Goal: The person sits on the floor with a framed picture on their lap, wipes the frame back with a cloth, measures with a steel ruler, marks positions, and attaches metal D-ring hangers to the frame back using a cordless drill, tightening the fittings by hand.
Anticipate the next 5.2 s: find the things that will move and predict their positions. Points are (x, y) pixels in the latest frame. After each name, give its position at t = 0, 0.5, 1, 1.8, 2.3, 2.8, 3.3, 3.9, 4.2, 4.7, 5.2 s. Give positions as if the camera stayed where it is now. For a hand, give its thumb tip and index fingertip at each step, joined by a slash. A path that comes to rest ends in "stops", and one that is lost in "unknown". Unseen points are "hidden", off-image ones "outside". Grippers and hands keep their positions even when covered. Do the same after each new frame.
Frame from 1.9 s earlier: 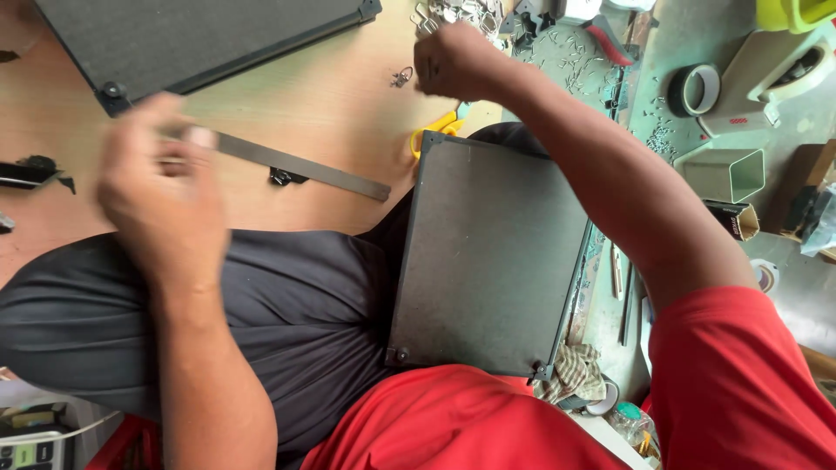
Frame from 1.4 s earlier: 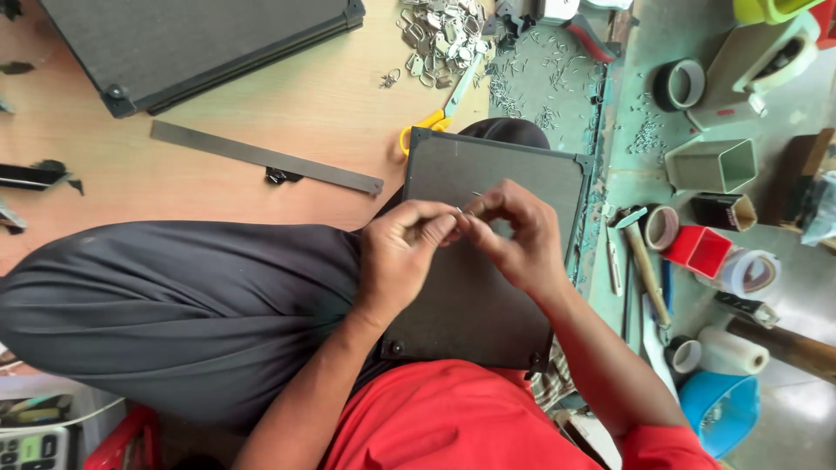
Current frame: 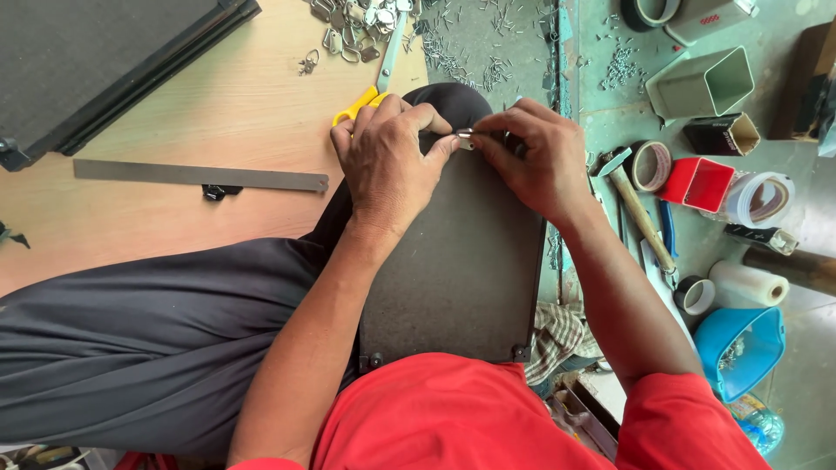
wooden-handled hammer: (636, 209) (636, 209) (636, 209) (636, 209) (621, 194) (578, 166) (532, 175) (558, 235) (590, 218) stops
long steel nail: hidden (545, 148) (480, 138) (478, 143) (476, 146) (472, 147) (465, 147) (471, 149) (469, 145) hidden hidden
left hand: (461, 143)/(443, 134) (457, 142)/(457, 133) (458, 144)/(455, 136) (472, 138)/(475, 134) (474, 140)/(477, 139) (467, 140)/(471, 139) (458, 142)/(466, 141) (451, 137)/(453, 121) (458, 146)/(457, 131) (457, 140)/(456, 129) (453, 140)/(451, 129)
right hand: (477, 141)/(480, 126) (520, 140)/(520, 119) (484, 144)/(488, 125) (485, 145)/(485, 116) (629, 217)/(645, 188) (613, 203)/(611, 174) (597, 224)/(598, 192) (569, 221)/(581, 205) (494, 165)/(503, 132) (607, 102)/(612, 105) (592, 55)/(597, 57)

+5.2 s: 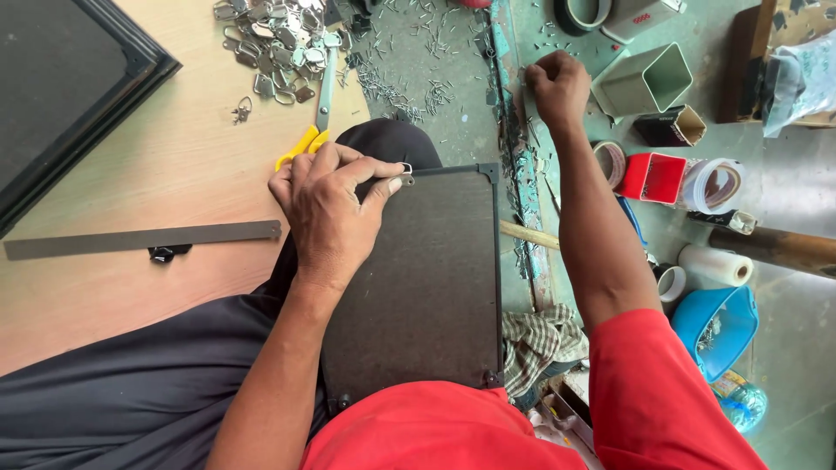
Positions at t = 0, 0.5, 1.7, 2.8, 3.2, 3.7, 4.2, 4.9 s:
small screw: hidden (516, 159) (409, 179) (412, 192) (412, 192) (440, 193) (430, 177) (411, 182)
right hand: (534, 66)/(539, 67) (529, 136)/(533, 138) (421, 187)/(419, 174) (525, 180)/(529, 173) (438, 211)/(438, 194) (444, 190)/(446, 184) (439, 184)/(440, 179) (420, 190)/(418, 177)

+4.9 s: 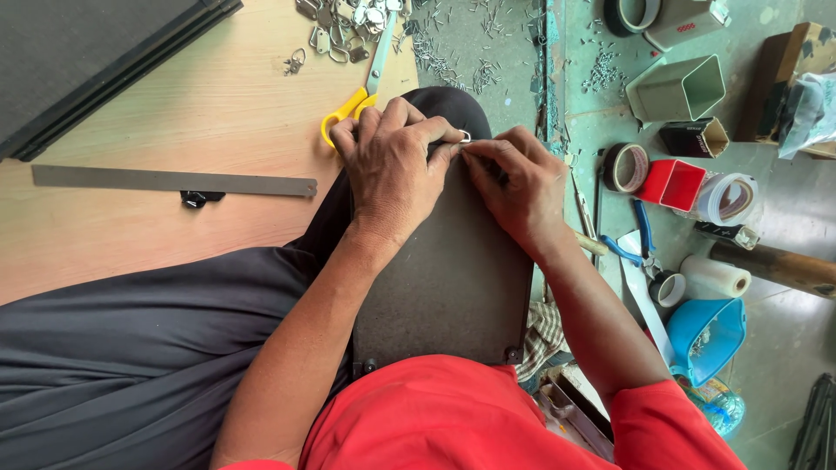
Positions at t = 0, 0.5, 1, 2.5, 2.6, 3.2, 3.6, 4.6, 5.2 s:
wooden-handled hammer: (588, 243) (588, 243) (551, 229) (576, 233) stops
cordless drill: hidden hidden hidden hidden hidden (547, 355) (534, 364) (636, 169) (614, 159)
checkered cloth: (543, 336) (543, 336) (543, 336) (543, 336) (543, 336) (639, 309) (624, 290) stops
right hand: (469, 158)/(472, 143) (471, 160)/(481, 135) (546, 238)/(550, 212) (497, 333)/(491, 302) (488, 356)/(486, 322) (578, 333)/(573, 306) (549, 360)/(532, 330) (608, 218)/(602, 186) (602, 206)/(588, 164)

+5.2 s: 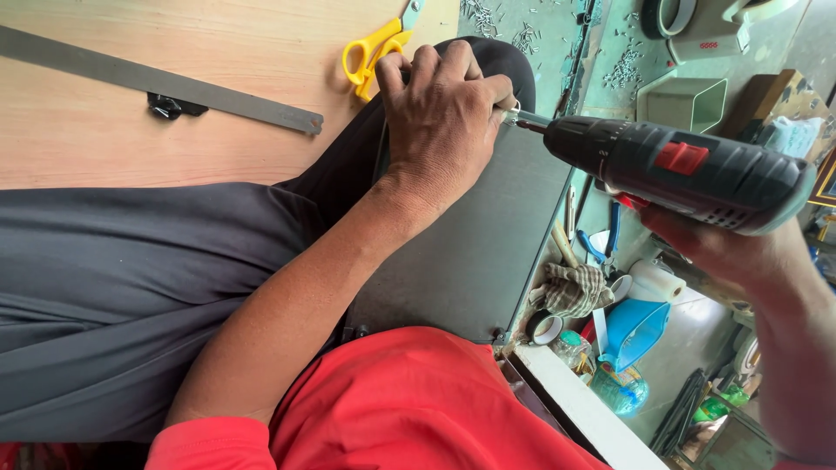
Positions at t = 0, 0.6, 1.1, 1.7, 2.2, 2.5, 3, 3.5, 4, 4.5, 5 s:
black picture frame: (460, 227) (459, 228) (459, 227) (496, 234) (508, 232) (508, 232) (514, 223) (503, 228) (481, 231) (478, 226) (493, 231)
metal D-ring hanger: (511, 112) (511, 116) (512, 112) (539, 117) (544, 112) (542, 117) (545, 109) (540, 112) (526, 114) (522, 104) (537, 114)
cordless drill: (673, 170) (657, 163) (656, 166) (556, 278) (548, 276) stops
long steel nail: hidden hidden hidden hidden hidden hidden hidden hidden (550, 114) (537, 103) (542, 119)
left hand: (503, 110)/(502, 107) (499, 105)/(498, 102) (503, 107)/(502, 102) (518, 122)/(527, 109) (523, 119)/(530, 105) (523, 122)/(528, 108) (523, 119)/(534, 101) (512, 139)/(544, 79) (506, 141)/(528, 107) (505, 136)/(523, 107) (532, 117)/(531, 106)
right hand: (643, 214)/(642, 169) (648, 217)/(647, 172) (636, 212)/(645, 174) (554, 279)/(566, 262) (693, 167)/(699, 157) (629, 104)/(629, 98) (609, 126)/(614, 125) (601, 121)/(608, 120) (554, 121)/(562, 111) (535, 118)/(547, 102) (582, 199)/(606, 176)

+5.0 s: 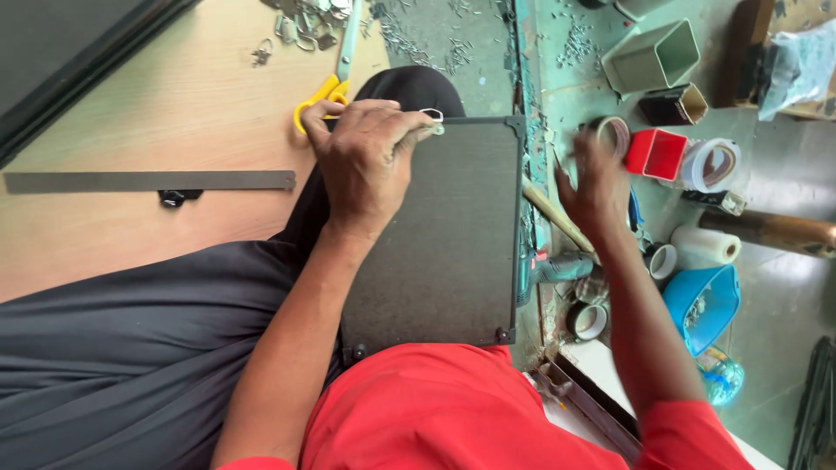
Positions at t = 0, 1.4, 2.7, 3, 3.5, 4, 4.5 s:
black picture frame: (428, 238) (428, 241) (423, 238) (412, 237) (412, 232) (415, 235) (429, 235)
wooden-handled hammer: (554, 214) (611, 105) (541, 193) hidden hidden hidden (558, 185)
long steel nail: (432, 125) (431, 123) (206, 106) stops
small screw: hidden hidden (528, 111) (423, 122) (398, 123) (409, 131) (409, 131)
left hand: (429, 125)/(423, 117) (425, 124)/(428, 122) (409, 153)/(404, 82) (410, 154)/(415, 104) (414, 153)/(414, 98) (414, 157)/(405, 87) (419, 166)/(414, 92)
right hand: (556, 178)/(569, 148) (591, 159)/(589, 145) (547, 88)/(553, 92) (443, 129)/(447, 123) (424, 131)/(420, 116) (471, 124)/(468, 94) (549, 201)/(546, 181)

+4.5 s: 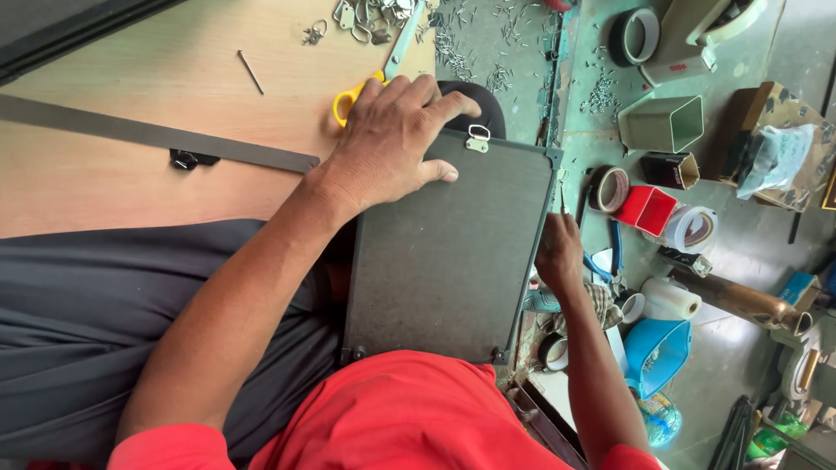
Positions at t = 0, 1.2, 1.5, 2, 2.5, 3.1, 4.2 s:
wooden-handled hammer: (559, 225) (571, 211) (558, 244) stops
cordless drill: (541, 300) (541, 300) (526, 312) (612, 254) (593, 192) (578, 176) (637, 168)
left hand: (453, 180)/(470, 109) (453, 172)/(478, 125) (458, 164)/(480, 134) (470, 163)/(486, 132) (469, 167)/(488, 141) (466, 165)/(485, 143) (462, 172)/(491, 144)
right hand: (542, 237)/(543, 218) (580, 255)/(590, 235) (525, 322)/(526, 281) (600, 289)/(603, 267) (596, 242)/(597, 206) (592, 237)/(594, 200) (587, 237)/(613, 211)

